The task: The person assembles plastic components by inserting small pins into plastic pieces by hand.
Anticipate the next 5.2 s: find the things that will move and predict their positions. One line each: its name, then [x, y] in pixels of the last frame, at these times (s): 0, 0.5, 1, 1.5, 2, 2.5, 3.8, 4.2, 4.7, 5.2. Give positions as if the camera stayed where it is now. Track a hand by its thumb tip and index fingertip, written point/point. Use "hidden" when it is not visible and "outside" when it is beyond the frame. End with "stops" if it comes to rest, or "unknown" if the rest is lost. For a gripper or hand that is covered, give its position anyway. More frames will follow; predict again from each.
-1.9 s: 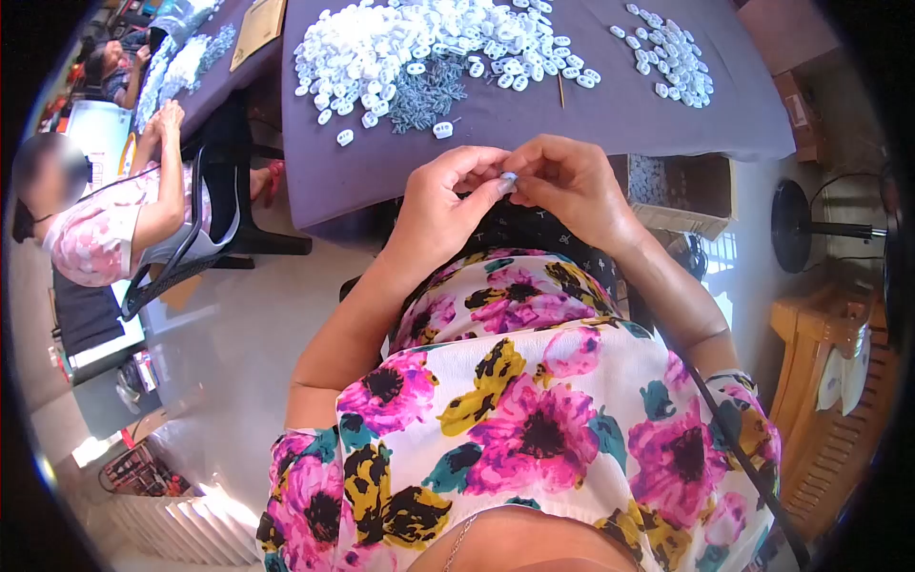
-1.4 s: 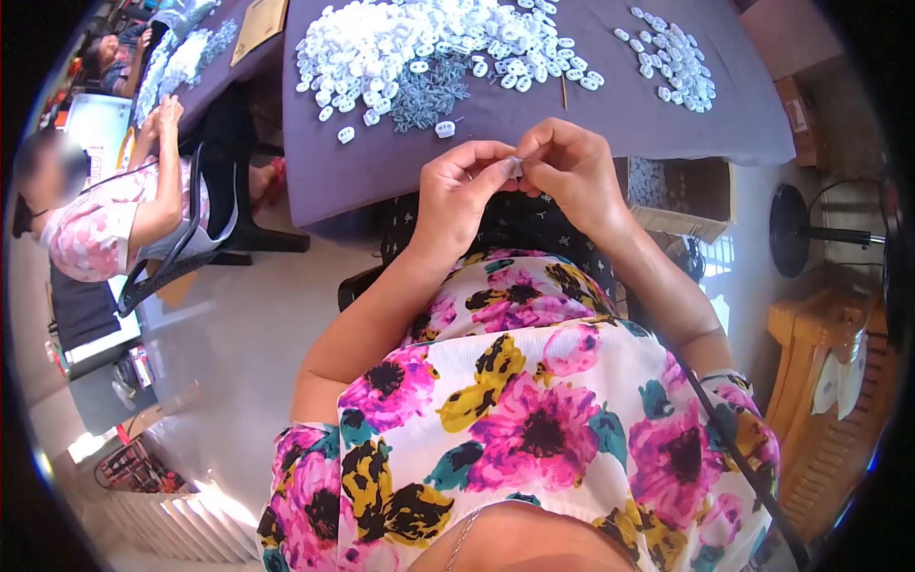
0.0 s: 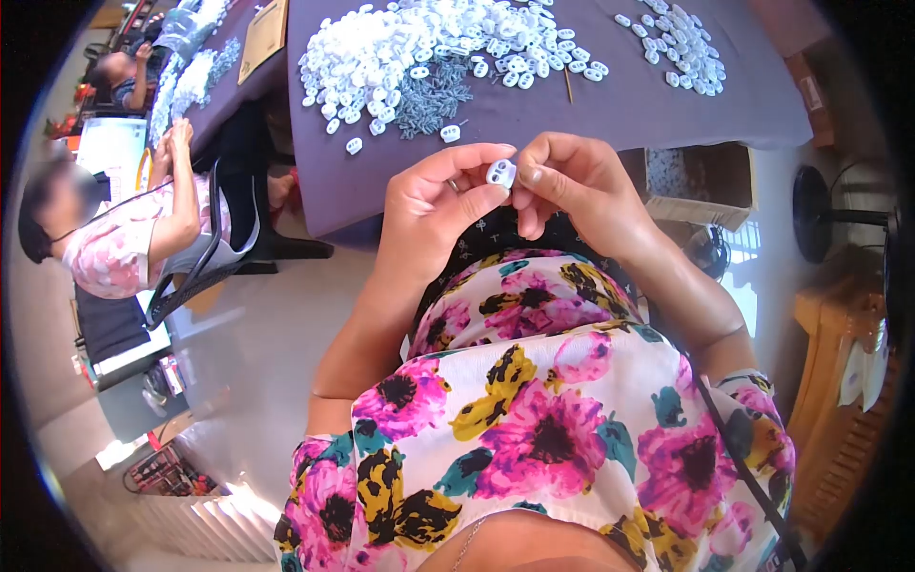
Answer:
white oval plastic piece: [502, 174] [505, 180] [508, 184] [511, 203] [498, 212] [496, 207] [438, 164] [447, 155] [452, 157] [450, 148]
wooden toothpick: [568, 87] [568, 87] [568, 87] [568, 87] [568, 87] [568, 87] [480, 142] [455, 153] hidden hidden
left hand: [497, 191]/[505, 152] [506, 200]/[511, 161] [510, 204]/[513, 168] [509, 223]/[515, 182] [500, 233]/[501, 187] [492, 226]/[502, 184] [443, 180]/[439, 150] [451, 170]/[445, 138] [456, 172]/[453, 140] [441, 152]/[459, 126]
right hand: [528, 162]/[522, 182] [535, 161]/[528, 172] [530, 186]/[524, 194] [528, 202]/[524, 209] [539, 205]/[533, 198] [519, 216]/[512, 210] [510, 148]/[500, 135] [478, 162]/[468, 153] [489, 159]/[473, 148] [479, 142]/[467, 133]

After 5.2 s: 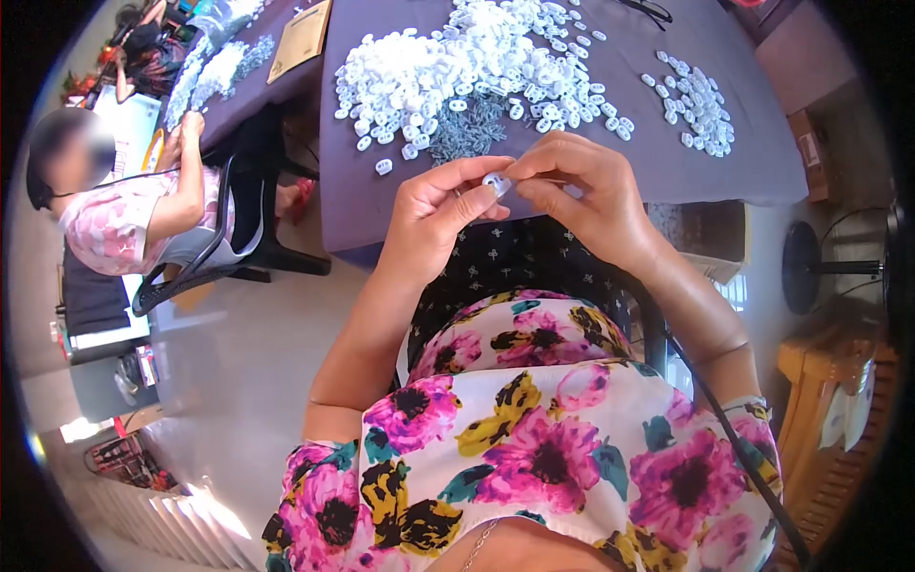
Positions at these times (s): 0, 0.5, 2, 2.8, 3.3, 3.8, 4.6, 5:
white oval plastic piece: [496, 184] [499, 185] hidden [514, 191] [505, 189] [508, 190] [511, 192] [514, 197]
left hand: [489, 188]/[507, 165] [500, 203]/[507, 168] [499, 183]/[509, 164] [513, 204]/[518, 165] [507, 207]/[505, 176] [508, 202]/[510, 173] [501, 190]/[516, 172] [505, 199]/[516, 179]
right hand: [529, 184]/[518, 174] [529, 177]/[520, 170] [525, 197]/[521, 184] [547, 178]/[532, 183] [520, 218]/[519, 193] [536, 216]/[533, 197] [541, 170]/[538, 178] [536, 192]/[535, 192]

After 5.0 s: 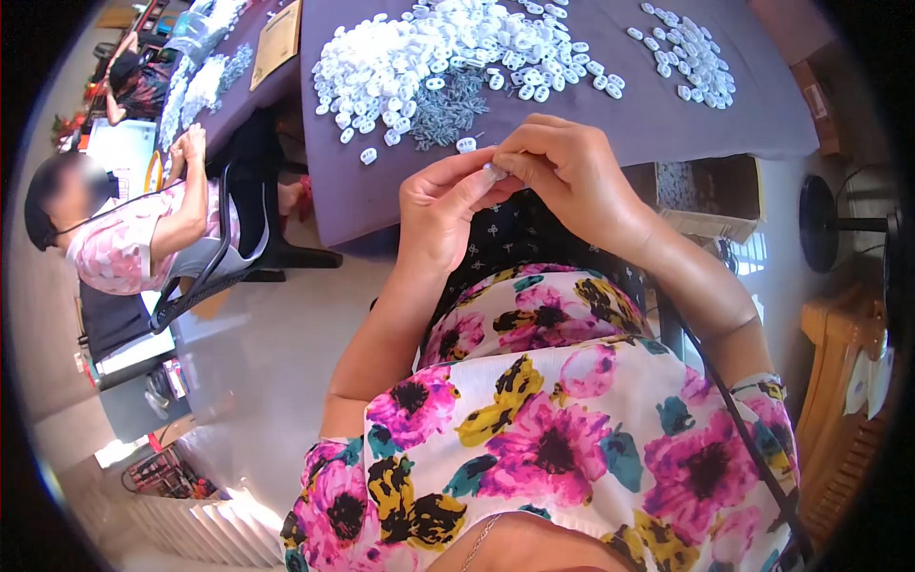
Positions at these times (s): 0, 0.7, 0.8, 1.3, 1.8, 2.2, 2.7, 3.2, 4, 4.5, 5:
white oval plastic piece: [495, 170] [492, 170] [498, 174] [493, 173] [499, 178] [492, 180] [499, 179] [504, 189] [498, 180] [489, 173] [507, 166]
wooden toothpick: hidden [506, 161] [511, 164] [519, 162] [527, 160] [535, 158] [514, 162] [514, 175] [587, 104] [620, 74] [647, 98]
left hand: [485, 173]/[495, 150] [488, 175]/[492, 148] [496, 180]/[500, 154] [492, 175]/[497, 154] [491, 179]/[502, 155] [479, 183]/[492, 155] [486, 185]/[498, 150] [498, 191]/[506, 164] [493, 187]/[497, 158] [479, 173]/[488, 149] [498, 158]/[503, 141]
right hand: [513, 162]/[513, 162] [518, 147]/[510, 156] [520, 145]/[515, 157] [514, 170]/[516, 169] [522, 164]/[521, 162] [557, 145]/[540, 156] [535, 171]/[527, 168] [535, 181]/[530, 177] [529, 198]/[527, 180] [640, 89]/[625, 73] [516, 196]/[518, 153]

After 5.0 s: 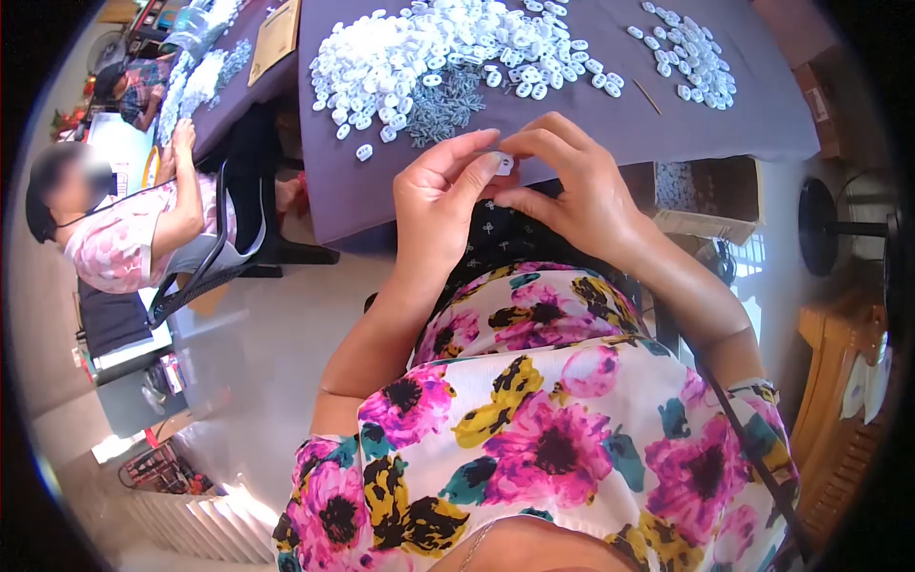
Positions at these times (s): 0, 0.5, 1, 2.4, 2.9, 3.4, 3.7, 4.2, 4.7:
white oval plastic piece: [502, 163] [497, 180] [500, 187] [513, 195] [519, 197] [512, 192] [502, 182] stops
left hand: [493, 155]/[498, 138] [485, 172]/[492, 151] [488, 176]/[495, 157] [501, 186]/[507, 164] [502, 188]/[510, 167] [498, 188]/[504, 166] [484, 177]/[492, 160] [489, 177]/[497, 163] [501, 194]/[501, 177]
right hand: [510, 193]/[513, 150] [504, 196]/[502, 165] [497, 208]/[505, 177] [509, 213]/[511, 186] [513, 217]/[514, 186] [515, 217]/[511, 180] [527, 213]/[522, 172] [517, 193]/[516, 173] [520, 187]/[520, 178]

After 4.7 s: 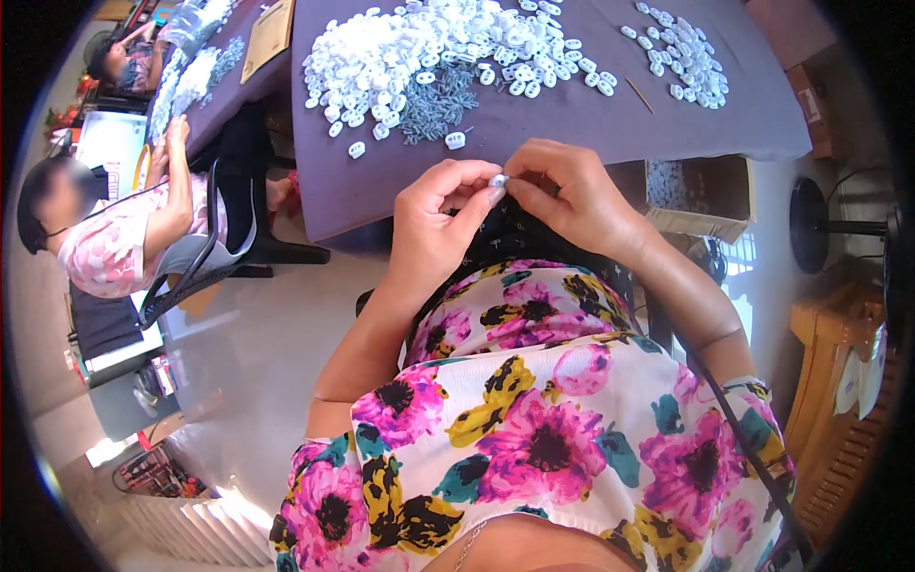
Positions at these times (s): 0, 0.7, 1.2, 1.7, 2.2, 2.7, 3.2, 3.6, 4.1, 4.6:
white oval plastic piece: [497, 182] [504, 187] [507, 182] [506, 185] [510, 192] [514, 195] [513, 191] [646, 69] [644, 77] [644, 77]
left hand: [494, 191]/[494, 175] [498, 185]/[502, 176] [499, 180]/[505, 167] [494, 178]/[486, 141] [496, 187]/[491, 154] [499, 190]/[494, 157] [496, 187]/[495, 161] [442, 145]/[437, 125] [450, 153]/[439, 142] [465, 107]/[463, 94]
right hand: [514, 184]/[514, 176] [515, 191]/[517, 206] [516, 177]/[518, 191] [506, 205]/[499, 173] [504, 208]/[503, 182] [504, 211]/[509, 185] [503, 205]/[511, 184] [642, 70]/[642, 44] [483, 115]/[485, 108] [525, 121]/[527, 114]

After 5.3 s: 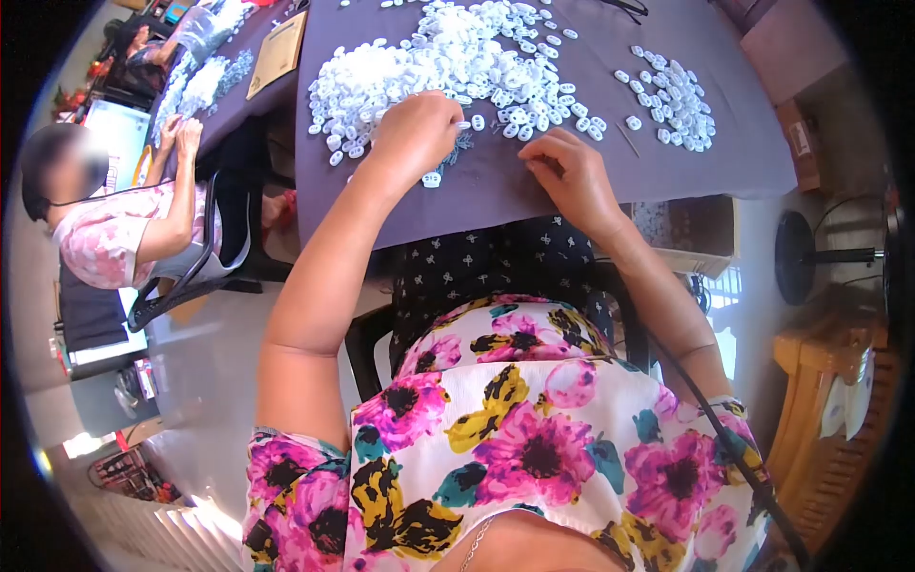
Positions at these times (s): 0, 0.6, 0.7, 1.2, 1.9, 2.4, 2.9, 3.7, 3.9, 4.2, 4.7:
white oval plastic piece: hidden hidden hidden hidden hidden [494, 115] [488, 128] [495, 189] [494, 186] stops
left hand: [453, 128]/[450, 123] [468, 133]/[463, 130] [452, 116]/[450, 107] [457, 117]/[456, 106] [477, 114]/[476, 101] [488, 119]/[492, 108] [488, 131]/[490, 123] [486, 197]/[495, 173] [488, 195]/[496, 171] stops
right hand: [535, 163]/[530, 155] [536, 164]/[531, 156] [531, 165]/[525, 156] [533, 164]/[528, 156] [538, 165]/[530, 156] [538, 166]/[529, 157] [538, 158]/[531, 150] [515, 192]/[508, 187] [516, 190]/[509, 185] [514, 186]/[508, 184] [512, 182]/[511, 168]

